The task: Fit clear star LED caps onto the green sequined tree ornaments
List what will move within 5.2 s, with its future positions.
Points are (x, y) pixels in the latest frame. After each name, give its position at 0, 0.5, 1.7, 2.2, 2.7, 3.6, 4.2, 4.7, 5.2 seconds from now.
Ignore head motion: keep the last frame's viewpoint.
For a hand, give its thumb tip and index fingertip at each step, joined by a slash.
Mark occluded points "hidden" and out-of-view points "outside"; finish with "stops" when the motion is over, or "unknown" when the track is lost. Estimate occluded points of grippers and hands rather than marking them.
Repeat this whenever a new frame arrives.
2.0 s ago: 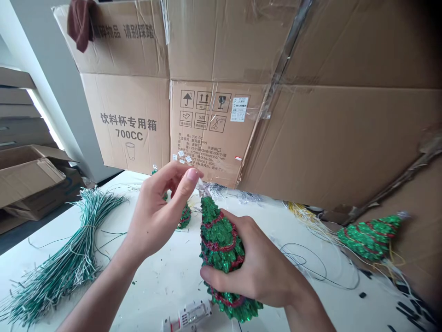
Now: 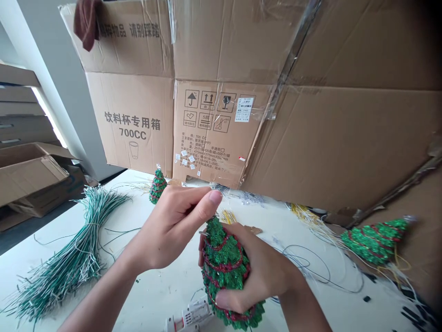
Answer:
green sequined tree ornament: (227, 272) (221, 230) (238, 261) (271, 215) (253, 219) (247, 221) (282, 204) (291, 207) (302, 211)
clear star LED cap: hidden hidden hidden (195, 197) (216, 216) (217, 218) (211, 214) (234, 234) (239, 242)
left hand: (220, 191)/(187, 218) (196, 179)/(181, 217) (220, 186)/(195, 219) (197, 161)/(183, 202) (230, 185)/(219, 225) (263, 222)/(228, 233) (250, 216)/(228, 226) (278, 251)/(261, 248) (283, 248)/(264, 260)
right hand: (220, 312)/(207, 262) (218, 250)/(216, 230) (231, 287)/(230, 253) (254, 216)/(261, 197) (234, 219)/(242, 203) (228, 221)/(236, 204) (268, 189)/(272, 187) (289, 186)/(290, 193) (322, 186)/(295, 192)

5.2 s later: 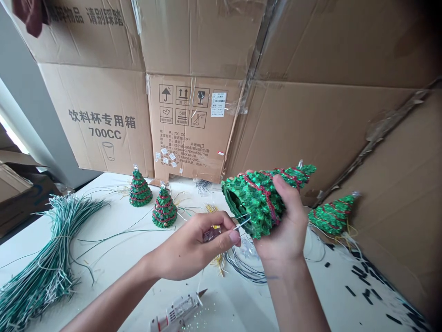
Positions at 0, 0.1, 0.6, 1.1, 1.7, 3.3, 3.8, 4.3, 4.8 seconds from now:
green sequined tree ornament: (262, 197) (262, 198) (246, 203) (238, 208) (244, 207) (258, 209) (240, 211) (236, 211) (231, 211)
left hand: (246, 234)/(233, 248) (239, 226)/(229, 243) (244, 232)/(232, 239) unknown
right hand: (276, 173)/(257, 181) (277, 173)/(254, 177) (253, 186)/(243, 181) (228, 200)/(233, 184) (229, 196)/(237, 181) (227, 200)/(258, 181) (221, 212)/(243, 188) (221, 211)/(238, 187) (216, 209)/(232, 188)

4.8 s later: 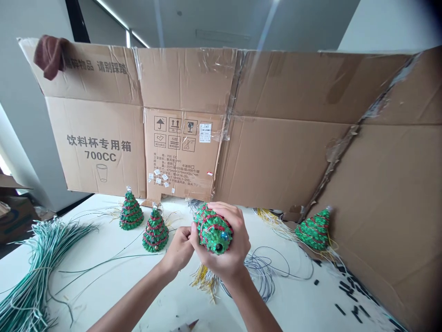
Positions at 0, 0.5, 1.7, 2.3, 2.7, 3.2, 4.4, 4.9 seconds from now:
green sequined tree ornament: (213, 230) (214, 230) (207, 235) (211, 231) (217, 221) (214, 222) (215, 220) (204, 225)
clear star LED cap: hidden hidden hidden hidden (153, 226) hidden hidden (178, 222)
left hand: (212, 232)/(201, 245) (214, 234)/(208, 241) (212, 235)/(202, 249) (205, 222)/(196, 241) (175, 208)/(176, 220) (187, 242)/(196, 245) (164, 221)/(188, 214) (181, 224)/(179, 212)
right hand: (201, 228)/(212, 209) (192, 230)/(212, 210) (189, 234)/(204, 214) (197, 228)/(208, 209) (208, 220)/(215, 204) (212, 218)/(213, 204) (206, 215)/(213, 202) (199, 221)/(202, 208)

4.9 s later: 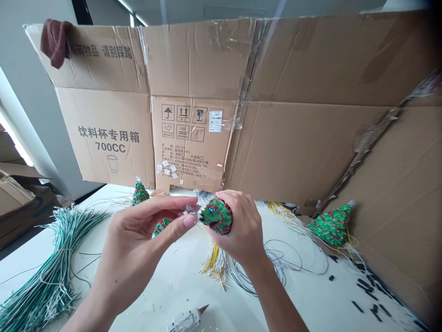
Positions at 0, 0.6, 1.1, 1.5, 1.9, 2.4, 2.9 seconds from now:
green sequined tree ornament: (217, 216) (214, 217) (212, 222) (208, 230) (204, 261) (202, 235) (209, 212)
clear star LED cap: (191, 212) (188, 210) (188, 210) (189, 214) (185, 214) (183, 196) (125, 180)
left hand: (195, 215)/(191, 202) (191, 213)/(188, 202) (190, 211)/(187, 204) (190, 215)/(187, 212) (187, 213)/(185, 214) (183, 196)/(178, 193) (118, 168)/(121, 165)
right hand: (210, 212)/(215, 198) (208, 215)/(212, 203) (210, 221)/(209, 210) (207, 239)/(201, 220) (193, 281)/(190, 247) (198, 249)/(198, 233) (192, 217)/(206, 206)

